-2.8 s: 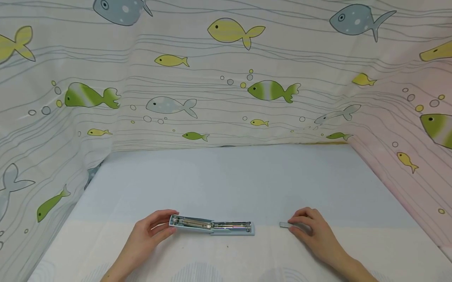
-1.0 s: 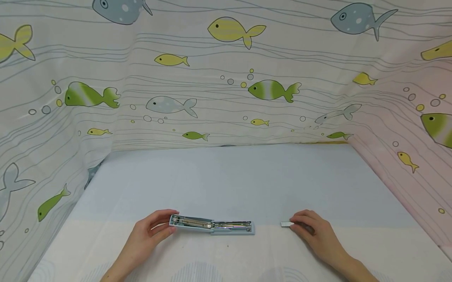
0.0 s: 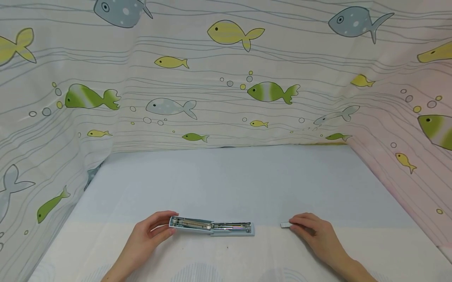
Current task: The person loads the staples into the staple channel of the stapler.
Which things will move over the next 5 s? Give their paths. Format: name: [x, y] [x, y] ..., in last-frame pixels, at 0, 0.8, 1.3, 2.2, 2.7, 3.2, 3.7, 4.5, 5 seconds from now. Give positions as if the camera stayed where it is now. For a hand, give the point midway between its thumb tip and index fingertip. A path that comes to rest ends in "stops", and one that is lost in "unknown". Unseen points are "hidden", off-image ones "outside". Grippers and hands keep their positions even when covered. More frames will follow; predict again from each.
silver strip of staples: [286, 225] [283, 221] [278, 221] [267, 221] [262, 222] [258, 223] [254, 223] [249, 224] [246, 224]
right hand: [288, 227] [286, 225] [282, 225] [270, 224] [264, 225] [261, 226] [256, 226] [251, 226] [248, 228]

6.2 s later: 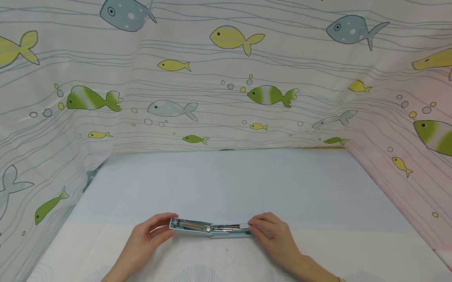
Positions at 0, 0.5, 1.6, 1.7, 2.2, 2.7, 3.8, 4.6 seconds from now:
silver strip of staples: [244, 226] [242, 226] [239, 226] [239, 226] [237, 227] [229, 228] stops
right hand: [246, 229] [243, 229] [239, 230] [239, 230] [237, 230] [229, 231] stops

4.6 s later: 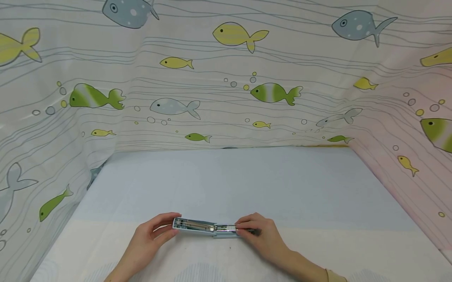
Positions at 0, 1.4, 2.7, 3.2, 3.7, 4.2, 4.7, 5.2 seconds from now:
light blue stapler: [215, 229] [214, 229] [217, 228] [220, 227] [222, 227] [227, 227] [231, 227] [236, 228]
left hand: [175, 224] [175, 224] [183, 217] [189, 217] [197, 218] [207, 220] [215, 223] [218, 225]
right hand: [232, 233] [243, 231] [248, 231] stops

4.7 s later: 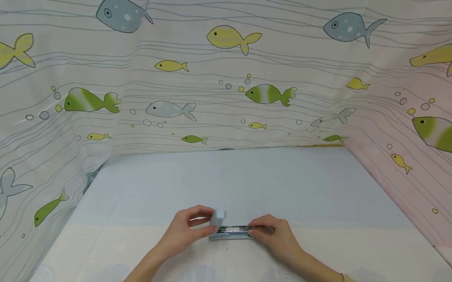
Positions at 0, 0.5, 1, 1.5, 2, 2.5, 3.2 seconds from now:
left hand: [211, 224] [214, 226] [219, 230] stops
right hand: [245, 232] [247, 230] [246, 230] [253, 224] [247, 226] [249, 228] [253, 227]

